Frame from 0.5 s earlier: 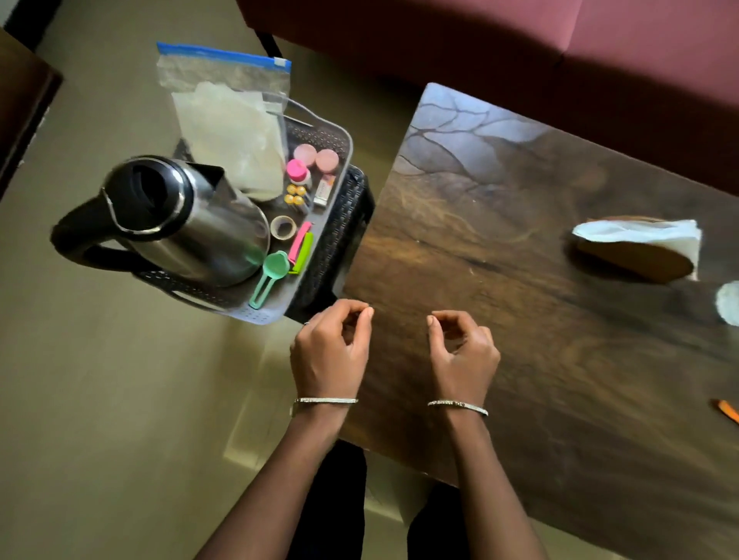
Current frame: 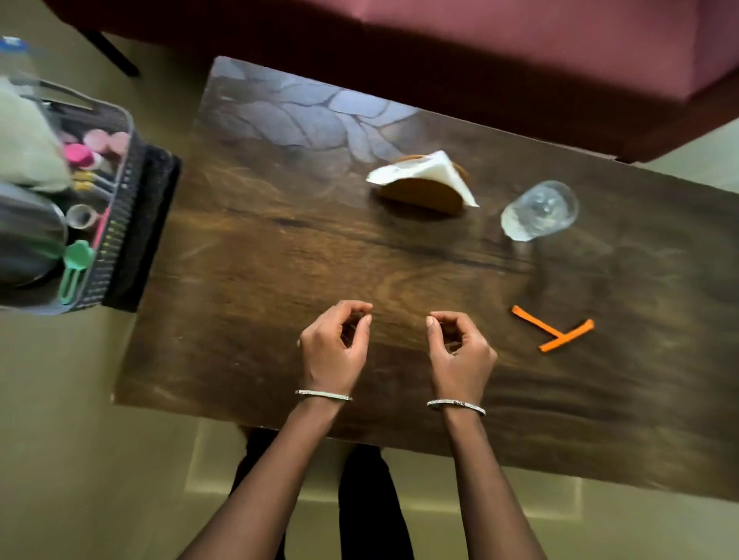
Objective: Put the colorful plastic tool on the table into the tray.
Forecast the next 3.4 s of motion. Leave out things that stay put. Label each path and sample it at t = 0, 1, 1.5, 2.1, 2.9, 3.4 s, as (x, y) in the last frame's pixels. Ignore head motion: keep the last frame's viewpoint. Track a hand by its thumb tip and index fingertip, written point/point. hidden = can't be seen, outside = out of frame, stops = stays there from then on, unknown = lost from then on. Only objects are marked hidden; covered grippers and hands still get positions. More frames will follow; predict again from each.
orange plastic bag clip: (537, 322) (545, 333) (529, 330) (355, 305) (84, 247) hidden
orange plastic bag clip: (567, 337) (597, 341) (569, 341) (355, 314) (8, 237) hidden
left hand: (363, 319)/(366, 311) (539, 322)/(534, 314) (519, 347)/(517, 345) (329, 337)/(333, 338) (27, 294)/(35, 290) (47, 277)/(52, 269)
right hand: (433, 319)/(432, 319) (572, 333)/(581, 344) (542, 339)/(541, 334) (349, 313)/(351, 309) (54, 250)/(63, 247) (77, 234)/(113, 225)

